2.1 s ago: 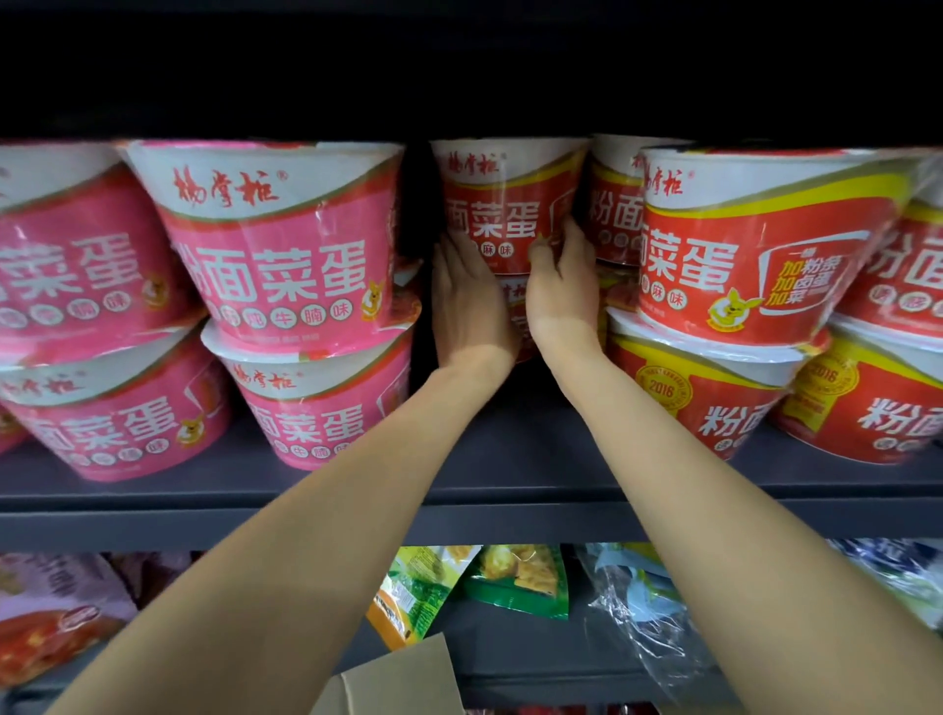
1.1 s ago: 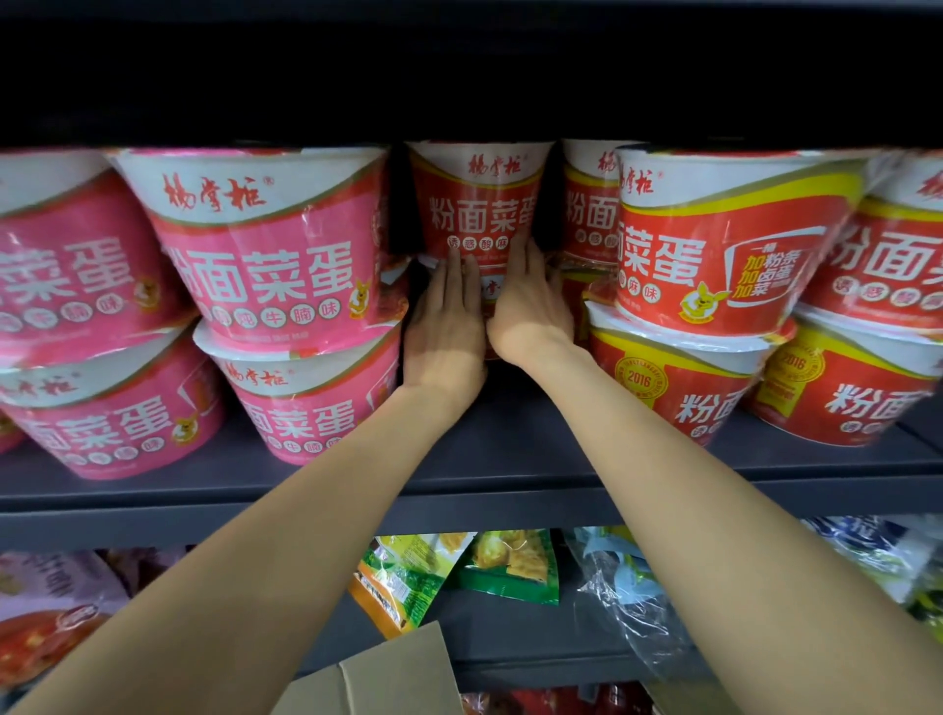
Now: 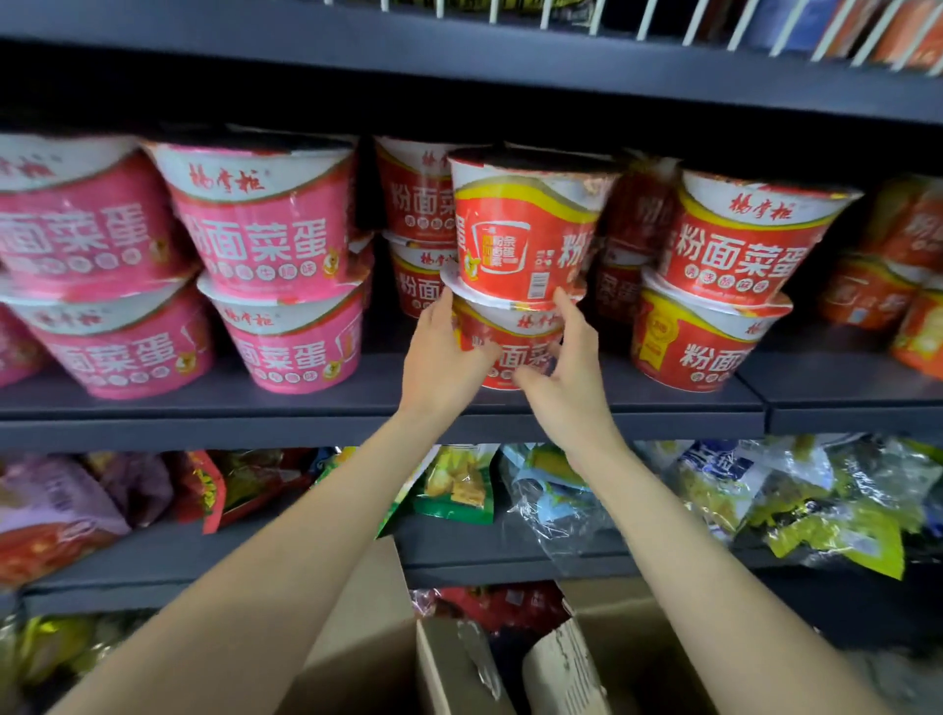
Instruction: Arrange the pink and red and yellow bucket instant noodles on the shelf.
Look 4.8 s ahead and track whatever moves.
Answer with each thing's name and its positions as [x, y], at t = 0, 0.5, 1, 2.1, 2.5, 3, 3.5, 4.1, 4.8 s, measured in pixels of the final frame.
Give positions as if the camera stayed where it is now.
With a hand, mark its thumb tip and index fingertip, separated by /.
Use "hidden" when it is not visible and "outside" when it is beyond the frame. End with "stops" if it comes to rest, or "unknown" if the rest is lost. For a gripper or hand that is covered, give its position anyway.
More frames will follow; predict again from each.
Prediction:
red and yellow noodle bucket: [526, 229] [468, 227] [435, 227] [445, 225] stops
red and yellow noodle bucket: [508, 339] [459, 340] [441, 340] [441, 345] [439, 343] [429, 333] stops
left hand: [507, 339]/[485, 282] [441, 341]/[422, 268] [416, 339]/[403, 278] [423, 310]/[387, 228] [427, 308]/[392, 229] [566, 359]/[571, 317] [546, 300]/[560, 232] [539, 326]/[537, 257] [536, 314]/[536, 240]
right hand: [512, 365]/[555, 286] [478, 357]/[513, 275] [447, 369]/[473, 282] [457, 312]/[507, 222] [448, 317]/[495, 227] [624, 344]/[601, 304] [593, 264]/[587, 236] [597, 270]/[589, 243] [580, 296]/[573, 242]

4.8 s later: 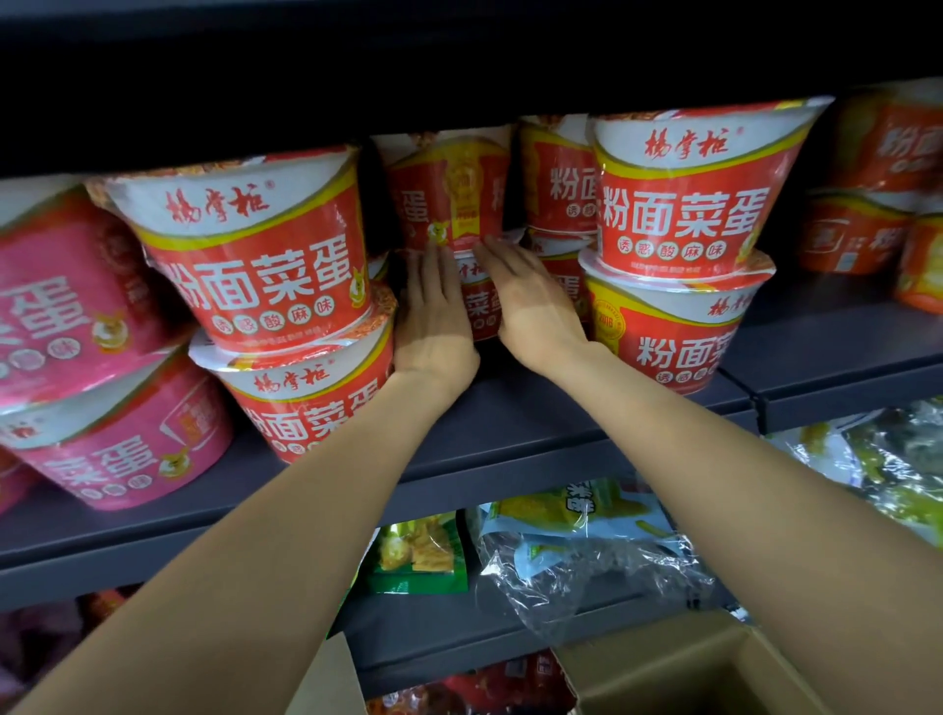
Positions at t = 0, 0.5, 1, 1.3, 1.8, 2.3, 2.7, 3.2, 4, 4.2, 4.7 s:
red and yellow noodle bucket: [446, 189] [432, 185] [425, 189] [435, 190] [446, 187] [442, 182] [452, 188] [452, 188] [441, 187] stops
red and yellow noodle bucket: [476, 295] [482, 294] [485, 291] [484, 285] [455, 299] stops
red and yellow noodle bucket: [693, 192] [693, 192] [693, 192] [693, 192] [693, 192] [693, 192] [693, 192] [693, 192] [693, 189] [681, 193] [567, 201]
red and yellow noodle bucket: [675, 327] [675, 327] [675, 327] [675, 327] [675, 327] [675, 327] [675, 327] [675, 327] [663, 329] [649, 329] [545, 365]
left hand: [457, 334]/[436, 246] [460, 335]/[453, 250] [470, 336]/[450, 250] [480, 336]/[458, 253] [359, 385]/[365, 331] [319, 374]/[295, 350] [319, 373]/[295, 346] [319, 377]/[294, 350] [316, 379]/[294, 347] [313, 379]/[293, 347] [301, 362]/[296, 347]
right hand: [504, 303]/[482, 239] [487, 242]/[428, 198] [471, 156]/[454, 99] [515, 134]/[521, 116] [423, 233]/[516, 169] [398, 230]/[501, 185] [441, 234]/[510, 176] [421, 238]/[501, 192] [642, 323]/[734, 277] [618, 333]/[710, 277] [524, 359]/[619, 304]

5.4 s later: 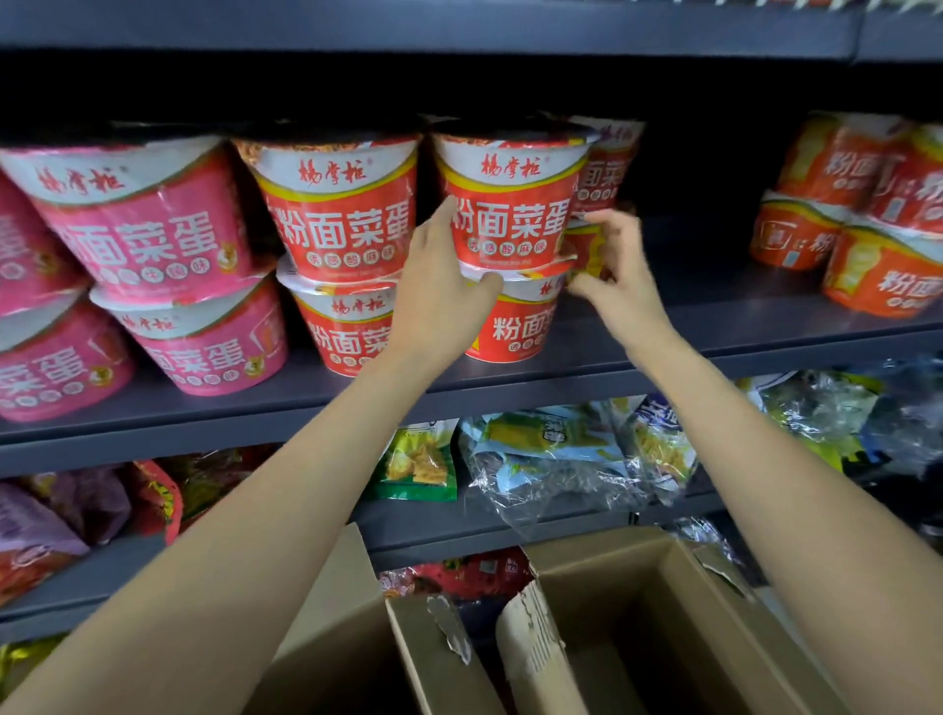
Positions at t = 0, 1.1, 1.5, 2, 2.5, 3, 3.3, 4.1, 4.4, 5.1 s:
red and yellow noodle bucket: [604, 162] [604, 162] [604, 162] [604, 162] [596, 164] [612, 172] [652, 200] [661, 195] [653, 195] [648, 197]
red and yellow noodle bucket: [585, 248] [585, 248] [585, 248] [585, 248] [577, 251] [592, 265] [627, 304] [617, 300] [622, 295] [613, 300]
left hand: [501, 263]/[468, 198] [525, 302]/[490, 237] [491, 320]/[469, 240] [503, 292]/[468, 222] [514, 281]/[481, 275] [512, 280]/[482, 277] [510, 280]/[482, 277] [483, 296]/[482, 278] stops
right hand: [558, 283]/[581, 228] [542, 304]/[556, 236] [522, 327]/[561, 245] [528, 283]/[555, 210] [604, 261]/[603, 220] [621, 228]/[623, 222] [693, 274]/[689, 269] [641, 277]/[647, 263] [666, 267]/[675, 262] [654, 282]/[688, 265]

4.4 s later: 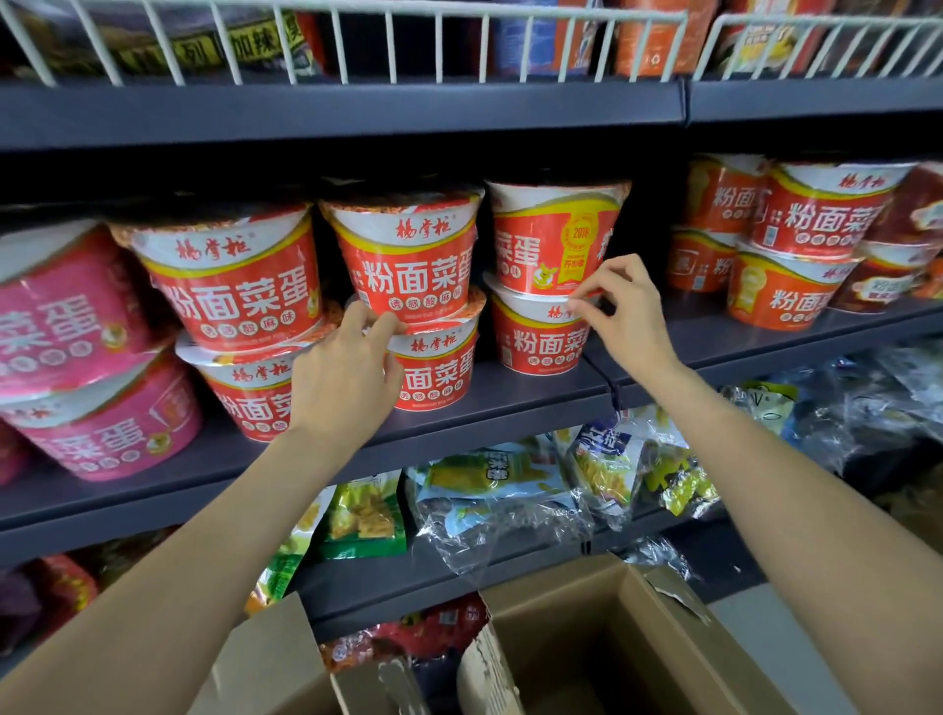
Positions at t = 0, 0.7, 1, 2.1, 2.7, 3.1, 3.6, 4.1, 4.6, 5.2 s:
red and yellow noodle bucket: [539, 332] [533, 337] [533, 335] [571, 334] [565, 334] [565, 341] [561, 338] [544, 333] [556, 333] [535, 330]
left hand: [388, 352]/[390, 332] [386, 352]/[390, 331] [408, 345]/[386, 332] [588, 282]/[531, 227] [557, 322]/[520, 255] [548, 337]/[513, 266] [548, 343]/[522, 280] [532, 343]/[505, 275] [554, 317]/[526, 251] [447, 340]/[444, 311]
right hand: [570, 305]/[577, 300] [559, 320]/[589, 302] [543, 308]/[590, 297] [597, 256]/[621, 217] [605, 246]/[598, 240] [600, 293]/[591, 263] [579, 301]/[587, 266] [555, 308]/[587, 284] [548, 285]/[583, 226] [549, 321]/[572, 293]

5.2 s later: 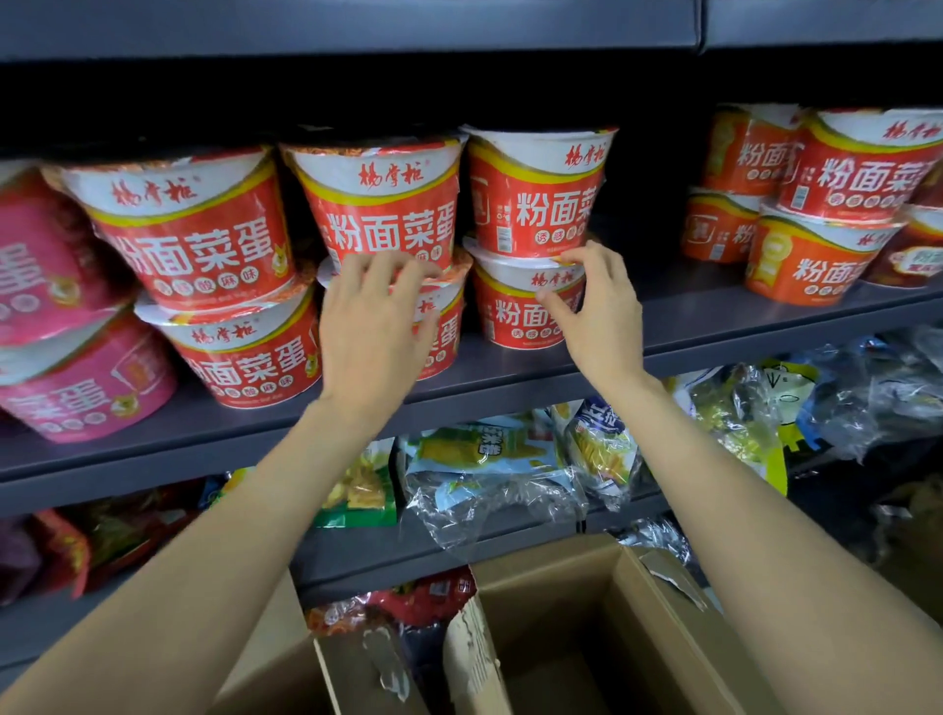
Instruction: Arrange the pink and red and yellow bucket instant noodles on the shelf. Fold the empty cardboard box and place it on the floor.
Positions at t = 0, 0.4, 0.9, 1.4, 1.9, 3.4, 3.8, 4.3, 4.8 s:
red and yellow noodle bucket: [538, 192] [537, 193] [541, 212] [541, 212] hidden hidden hidden hidden hidden
pink-printed cardboard box: [302, 671] [302, 671] [302, 671] outside outside outside outside hidden outside
left hand: [425, 306]/[421, 274] [401, 317]/[397, 286] [341, 412]/[355, 370] outside outside unknown
right hand: [540, 288]/[566, 259] [547, 272]/[563, 259] [513, 407]/[519, 370] outside outside unknown

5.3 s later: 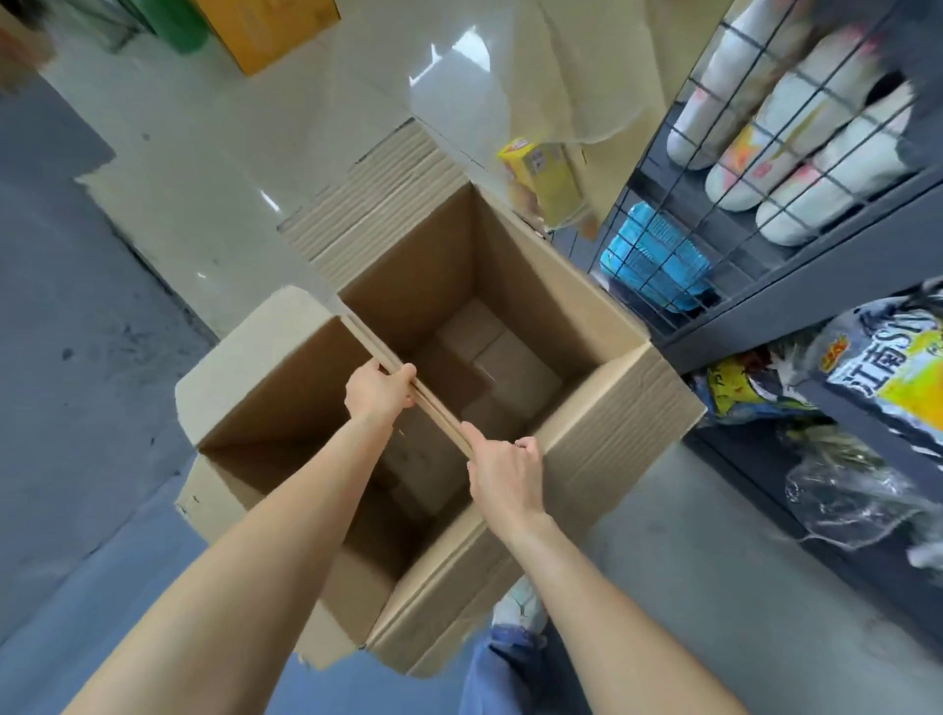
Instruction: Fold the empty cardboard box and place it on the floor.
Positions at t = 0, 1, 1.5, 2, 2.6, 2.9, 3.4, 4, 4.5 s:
pink-printed cardboard box: [494, 332] [487, 302] stops
orange-printed cardboard box: [332, 472] [351, 394] stops
left hand: [408, 365]/[385, 358] outside outside unknown

